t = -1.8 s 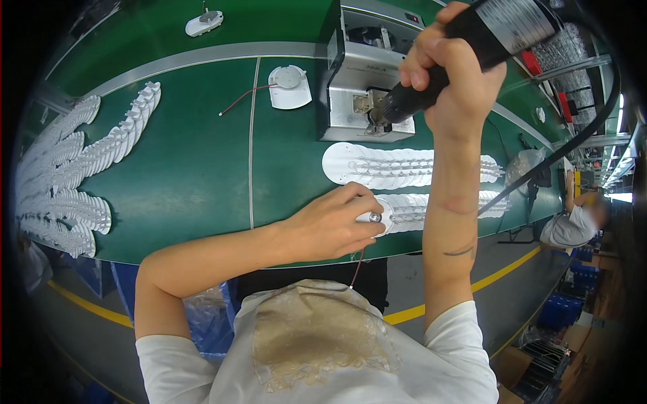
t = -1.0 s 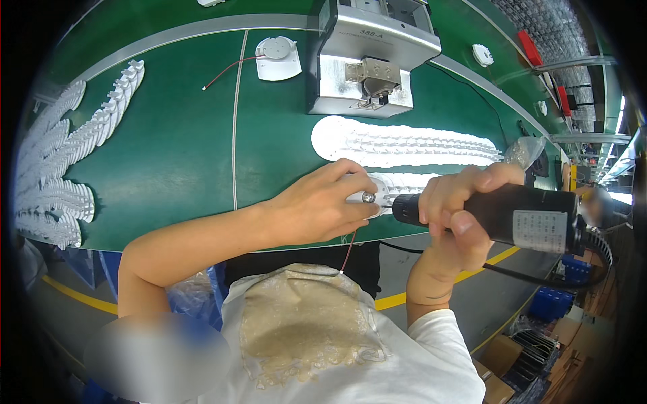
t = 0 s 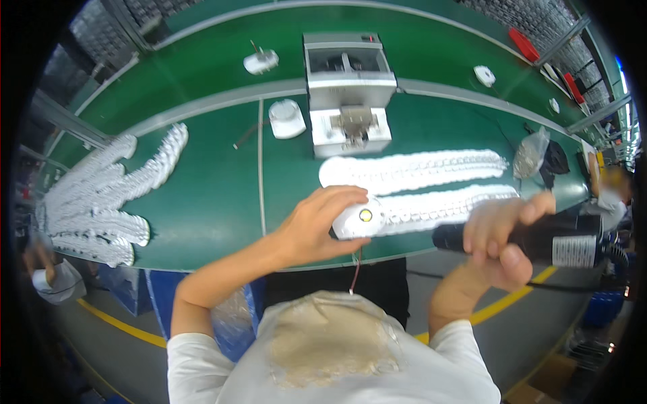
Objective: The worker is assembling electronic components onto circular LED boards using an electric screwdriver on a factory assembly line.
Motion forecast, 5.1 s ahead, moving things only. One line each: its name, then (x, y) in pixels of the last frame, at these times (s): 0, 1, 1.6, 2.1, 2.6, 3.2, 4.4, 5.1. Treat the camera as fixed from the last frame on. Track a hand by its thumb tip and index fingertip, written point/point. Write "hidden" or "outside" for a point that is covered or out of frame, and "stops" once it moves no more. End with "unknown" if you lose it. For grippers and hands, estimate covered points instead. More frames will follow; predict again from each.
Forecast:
black electric screwdriver: (526, 240) (523, 219) (507, 201) (515, 213) (517, 212) (524, 213) (490, 123) (385, 59)
white round LED board with red wire: (359, 218) (246, 41) (228, 48) stops
white round LED board with red wire: (261, 62) (261, 62) (297, 56) (197, 35) (268, 210) (369, 220) (369, 223) (369, 227)
left hand: (360, 235)/(363, 196) (250, 60)/(250, 17) (302, 67)/(311, 45) (225, 22)/(234, 27) (263, 201)/(259, 186) (365, 243)/(374, 232) (364, 243)/(377, 233) (362, 248)/(371, 238)
right hand: (506, 254)/(528, 202) (490, 228)/(513, 198) (492, 213)/(508, 179) (506, 223)/(524, 184) (494, 216)/(505, 172) (479, 224)/(496, 185) (466, 121)/(471, 66) (356, 53)/(358, 36)

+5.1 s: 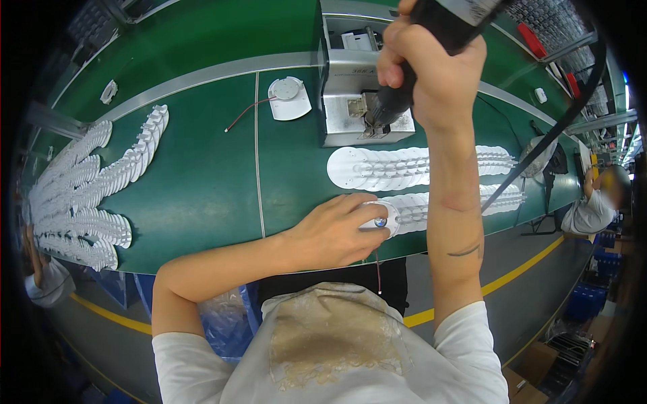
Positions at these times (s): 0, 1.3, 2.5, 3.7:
black electric screwdriver: (435, 40) (470, 190) (489, 212) (527, 270)
white round LED board with red wire: (376, 220) (360, 221) (360, 221) (319, 237)
left hand: (369, 245)/(381, 234) (373, 244)/(384, 232) (374, 243)/(385, 232) (322, 243)/(332, 222)
right hand: (401, 26)/(402, 5) (429, 196)/(452, 149) (476, 213)/(506, 154) (511, 284)/(543, 236)

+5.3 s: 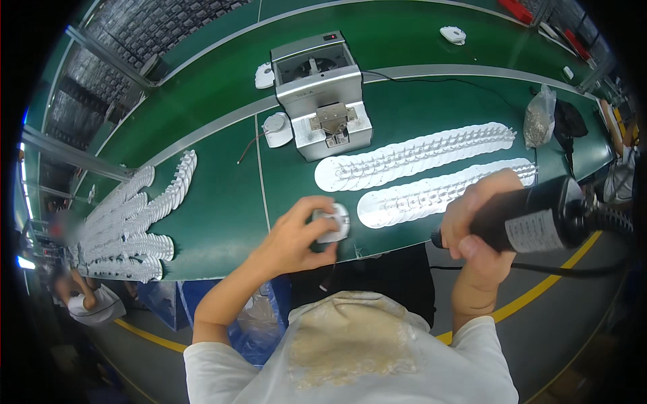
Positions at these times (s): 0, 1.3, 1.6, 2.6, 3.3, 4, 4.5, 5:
black electric screwdriver: (514, 220) (403, 63) (358, 42) (386, 160) (368, 157) (336, 51) (349, 50) (361, 101)
white round LED board with red wire: (331, 222) (341, 211) (329, 211) (330, 214) (325, 214) (324, 212) stops
left hand: (328, 242)/(333, 219) (357, 236)/(368, 224) (351, 237)/(359, 227) (359, 238)/(363, 227) stops
right hand: (459, 236)/(476, 193) (377, 61)/(371, 18) (328, 49)/(328, 20) (368, 169)/(380, 115) (342, 177)/(355, 134) (316, 55)/(313, 35) (332, 52)/(324, 25) (345, 106)/(347, 63)

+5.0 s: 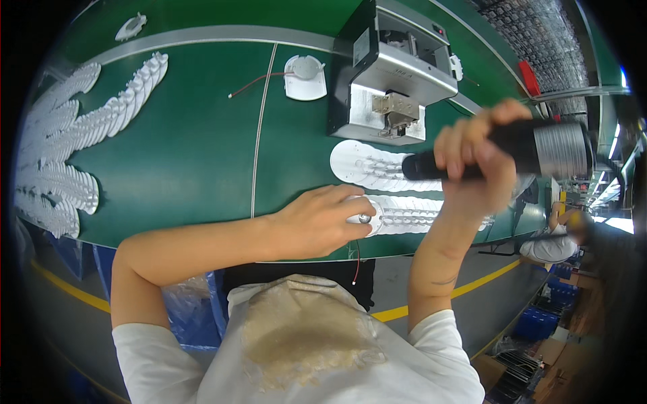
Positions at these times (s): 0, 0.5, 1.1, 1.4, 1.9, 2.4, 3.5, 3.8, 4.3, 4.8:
black electric screwdriver: (500, 154) (476, 238) (477, 241) (515, 264) (508, 270) (510, 261) (526, 258) (523, 257) (530, 125) (491, 68)
white round LED board with red wire: (361, 216) (359, 216) (365, 221) (284, 154) outside outside outside hidden hidden hidden
white round LED board with red wire: (129, 27) (129, 27) (129, 27) (129, 27) (185, 11) (224, 175) (419, 238) (419, 231) (402, 225) (389, 219)
left hand: (352, 236)/(363, 228) (354, 237)/(363, 230) (350, 237)/(362, 225) (270, 170)/(279, 140) (196, 21)/(190, 6) (235, 175)/(236, 154) (356, 235)/(373, 228) (356, 235)/(376, 228) (352, 239)/(371, 232) (354, 238)/(370, 233)
right hand: (488, 147)/(502, 105) (453, 234)/(479, 200) (450, 250)/(479, 210) (506, 274)/(529, 241) (494, 274)/(508, 249) (492, 266)/(507, 235) (507, 262)/(524, 228) (505, 262)/(523, 230) (525, 105)/(531, 73) (459, 51)/(468, 31)

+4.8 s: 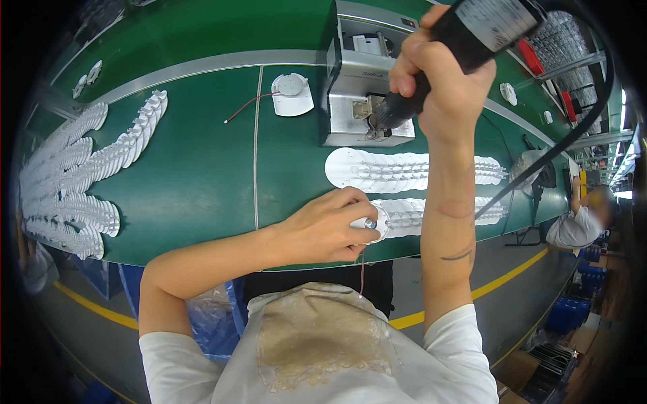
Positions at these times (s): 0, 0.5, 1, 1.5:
black electric screwdriver: (455, 50) (484, 208) (471, 219) (498, 113)
white round LED board with red wire: (367, 222) (354, 224) (354, 222) (348, 226)
right hand: (416, 41)/(423, 18) (467, 206)/(484, 159) (427, 218)/(460, 188) (495, 93)/(507, 47)

